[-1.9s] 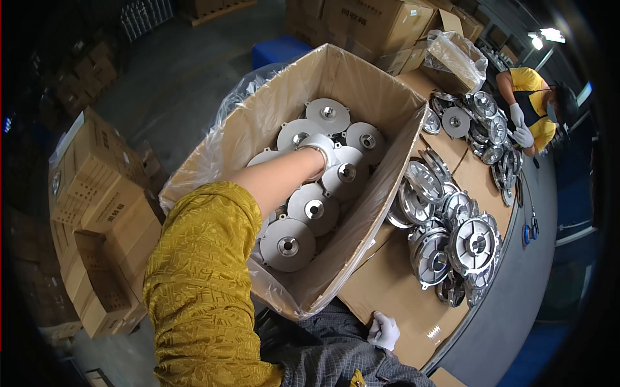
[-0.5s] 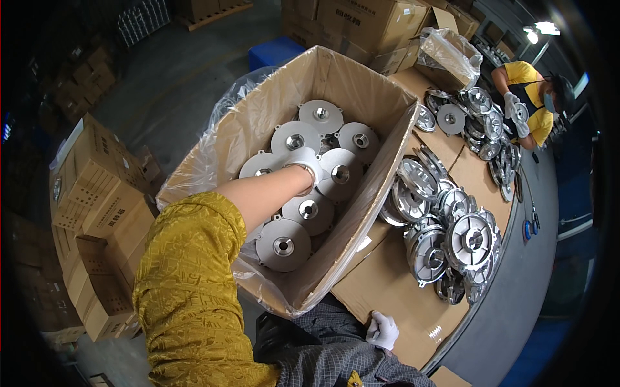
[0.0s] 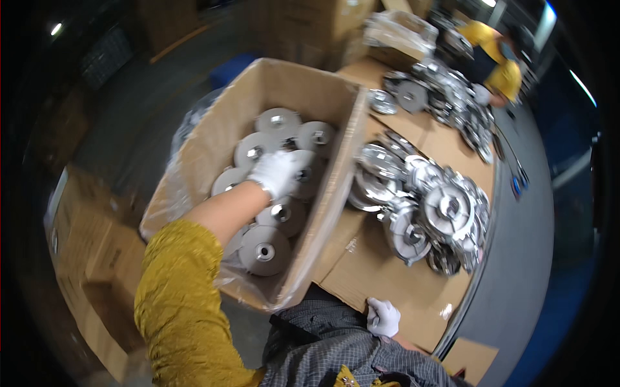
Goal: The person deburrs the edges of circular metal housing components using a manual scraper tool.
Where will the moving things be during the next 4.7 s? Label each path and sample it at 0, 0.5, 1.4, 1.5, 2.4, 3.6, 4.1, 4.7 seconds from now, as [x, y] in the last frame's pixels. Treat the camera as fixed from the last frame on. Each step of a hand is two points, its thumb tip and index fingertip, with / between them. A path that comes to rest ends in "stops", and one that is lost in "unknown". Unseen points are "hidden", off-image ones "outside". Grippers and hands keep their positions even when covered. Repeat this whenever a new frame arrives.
round metal housing cover: hidden hidden [385, 291] [384, 290] [359, 290] [342, 295] stops
small gray scraper: hidden hidden [417, 309] [417, 310] [380, 301] [367, 309] stops
left hand: [289, 179]/[300, 164] [412, 177]/[426, 150] [368, 282]/[380, 270] [363, 284]/[376, 273] [357, 298]/[353, 276] [343, 295]/[333, 285] stops
right hand: [372, 308]/[371, 301] [364, 305]/[363, 298] [401, 308]/[400, 284] [400, 309]/[398, 285] [372, 303]/[372, 307] [369, 315]/[372, 314] stops

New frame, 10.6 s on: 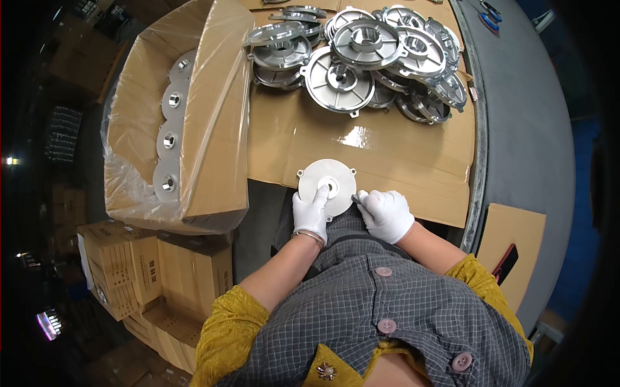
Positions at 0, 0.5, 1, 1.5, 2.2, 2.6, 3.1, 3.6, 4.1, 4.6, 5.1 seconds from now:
round metal housing cover: [327, 187] [326, 187] [326, 187] [327, 188] [324, 187] [329, 191] [332, 191] [313, 185] [321, 184] [309, 179] [320, 183]
small gray scraper: [356, 198] [351, 193] [351, 194] [354, 198] [378, 193] [385, 180] [375, 194] [376, 175] [387, 176] [366, 171] [370, 180]
left hand: [325, 184]/[316, 183] [322, 184]/[313, 183] [324, 184]/[315, 182] [325, 185]/[317, 182] [321, 185]/[310, 182] [302, 184]/[318, 181] [333, 195]/[319, 183] [312, 187]/[300, 170] [318, 185]/[305, 170] [312, 181]/[302, 164] [321, 185]/[310, 174]
right hand: [360, 204]/[361, 201] [361, 203]/[357, 195] [363, 204]/[358, 194] [362, 207]/[360, 199] [385, 191]/[380, 192] [380, 186]/[381, 181] [381, 201]/[378, 190] [376, 186]/[377, 176] [387, 185]/[385, 176] [367, 184]/[368, 175] [374, 186]/[377, 178]

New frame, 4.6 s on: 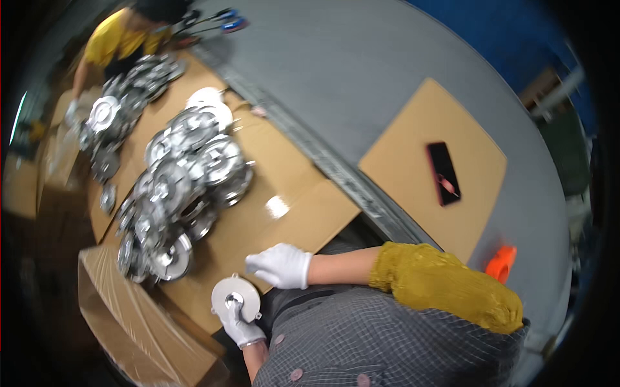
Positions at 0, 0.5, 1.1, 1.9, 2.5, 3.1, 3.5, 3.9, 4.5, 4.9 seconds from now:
round metal housing cover: [235, 300] [246, 293] [255, 289] [253, 289] [253, 289] [254, 289] [254, 289] [253, 289] [252, 310] [234, 304]
small gray scraper: [251, 267] [256, 272] [265, 277] [261, 276] [260, 276] [263, 277] [262, 276] [256, 276] [264, 255] [265, 257]
left hand: [235, 302]/[224, 294] [245, 296]/[237, 292] [252, 292]/[246, 289] [252, 290]/[246, 289] [252, 290]/[246, 289] [250, 290]/[245, 288] [252, 290]/[246, 290] [253, 291]/[245, 289] [256, 315]/[251, 312] [230, 311]/[225, 298]
right hand: [259, 274]/[255, 266] [262, 273]/[258, 266] [274, 278]/[267, 276] [274, 276]/[264, 275] [273, 276]/[265, 275] [277, 277]/[266, 276] [274, 277]/[265, 276] [269, 278]/[260, 276] [269, 257]/[256, 249] [253, 276]/[253, 277]

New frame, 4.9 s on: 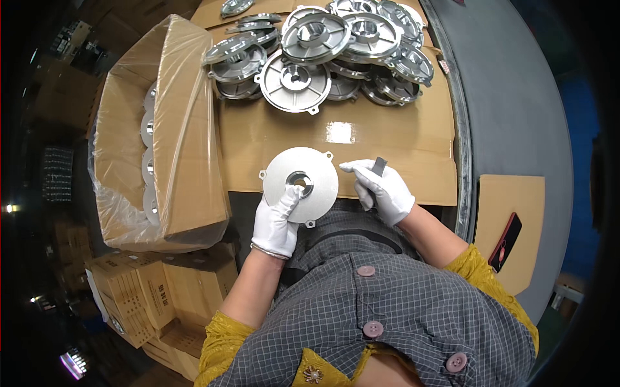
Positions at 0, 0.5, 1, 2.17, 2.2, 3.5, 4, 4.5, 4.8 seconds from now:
round metal housing cover: [300, 184] [318, 190] [312, 197] [310, 204] [310, 205] [171, 161] [176, 142] [206, 144] [206, 146]
small gray scraper: [379, 166] [377, 166] [356, 169] [315, 164] [320, 159] [363, 162] [360, 172] stops
left hand: [295, 187]/[291, 172] [266, 182]/[304, 171] [270, 181]/[298, 179] [276, 184]/[292, 185] [276, 184]/[291, 185] [173, 183]/[145, 139] [170, 133]/[171, 125] [198, 142]/[194, 128] [193, 148]/[191, 136]
right hand: [354, 173]/[344, 174] [354, 168]/[352, 179] [350, 178]/[352, 172] [323, 174]/[327, 167] [323, 169]/[325, 161] [358, 167]/[356, 162] [357, 173]/[355, 161] stops

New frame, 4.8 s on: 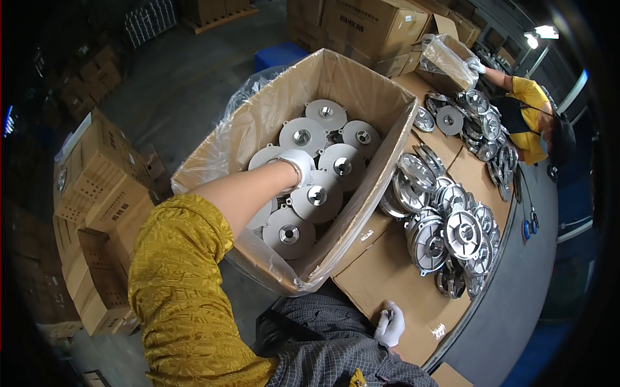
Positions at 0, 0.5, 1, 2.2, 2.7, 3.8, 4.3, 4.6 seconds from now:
round metal housing cover: hidden hidden hidden [440, 248] [382, 282] [377, 315] [373, 294] [376, 307]
small gray scraper: [387, 313] [384, 310] hidden hidden [382, 303] [406, 320] [410, 322] [405, 322]
left hand: [307, 185]/[310, 173] [307, 180]/[307, 171] [421, 187]/[440, 155] [433, 249]/[431, 216] [365, 271]/[377, 261] [377, 299]/[381, 294] [372, 274]/[377, 271] [379, 289]/[377, 284]
right hand: [387, 312]/[390, 305] [381, 311]/[387, 303] [372, 312]/[381, 303] [373, 311]/[383, 302] [375, 309]/[385, 301] [399, 321]/[403, 316] [406, 326]/[408, 317] [400, 328]/[411, 317]

